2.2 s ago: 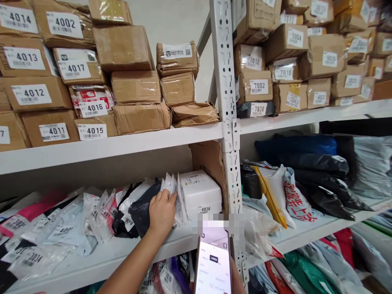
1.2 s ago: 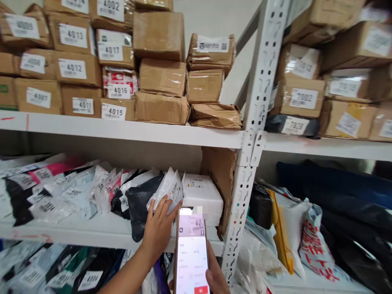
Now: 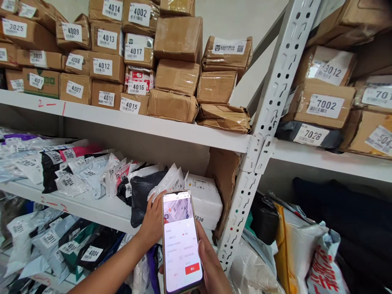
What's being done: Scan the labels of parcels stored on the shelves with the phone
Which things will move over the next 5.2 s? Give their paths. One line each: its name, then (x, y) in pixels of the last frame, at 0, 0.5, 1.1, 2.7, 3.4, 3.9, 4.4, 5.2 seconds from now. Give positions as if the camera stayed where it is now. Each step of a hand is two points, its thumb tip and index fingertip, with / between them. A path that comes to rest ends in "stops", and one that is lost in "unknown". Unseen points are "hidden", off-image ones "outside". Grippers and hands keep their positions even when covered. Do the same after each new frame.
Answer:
smartphone: (181, 242) (182, 242) (181, 244) hidden hidden (189, 292) outside (173, 246)
right hand: (199, 235)/(187, 214) (196, 246)/(186, 215) (186, 246)/(184, 229) unknown

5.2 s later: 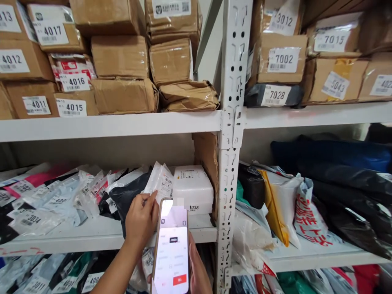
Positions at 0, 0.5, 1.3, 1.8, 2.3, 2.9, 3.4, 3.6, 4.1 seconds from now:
smartphone: (171, 247) (161, 229) (160, 231) (163, 246) (164, 250) (163, 254) (165, 261) stops
left hand: (154, 201)/(157, 192) (152, 201)/(150, 207) (151, 200)/(150, 204) (152, 201)/(151, 200) unknown
right hand: (192, 241)/(180, 228) (182, 218)/(170, 205) (165, 242)/(169, 207) (169, 240)/(165, 223) (170, 248)/(163, 231) (158, 274)/(178, 233) outside/(178, 237) outside/(177, 238) outside/(175, 240)

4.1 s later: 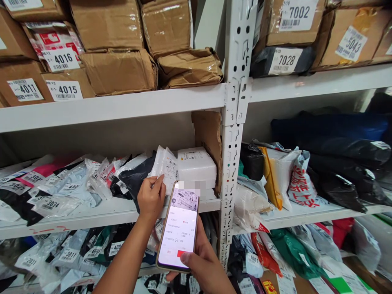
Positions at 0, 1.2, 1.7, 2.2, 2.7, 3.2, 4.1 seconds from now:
smartphone: (179, 227) hidden outside outside outside outside outside
left hand: (161, 183)/(163, 175) (165, 176)/(167, 170) (195, 253)/(201, 244) outside/(201, 289) outside outside outside

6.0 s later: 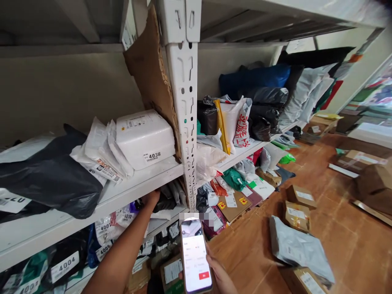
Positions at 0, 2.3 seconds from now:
smartphone: (195, 255) (174, 214)
left hand: (160, 185)/(155, 181) (159, 189)/(152, 192)
right hand: (205, 253)/(193, 232) (180, 232)/(177, 203)

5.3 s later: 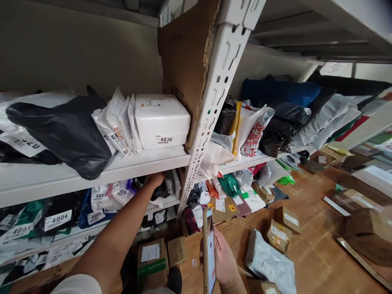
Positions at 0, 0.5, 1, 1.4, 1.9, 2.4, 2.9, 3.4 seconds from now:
smartphone: hidden (202, 251) (189, 241) (180, 215) (173, 193) stops
white labelled plastic parcel: hidden hidden (167, 184) (160, 184) (155, 183) stops
left hand: (167, 171)/(164, 166) (169, 170)/(166, 165) (165, 170)/(163, 169) (159, 179)/(152, 186) (157, 179)/(153, 186) (162, 177)/(158, 181) (158, 179)/(149, 186) (157, 180)/(149, 187)

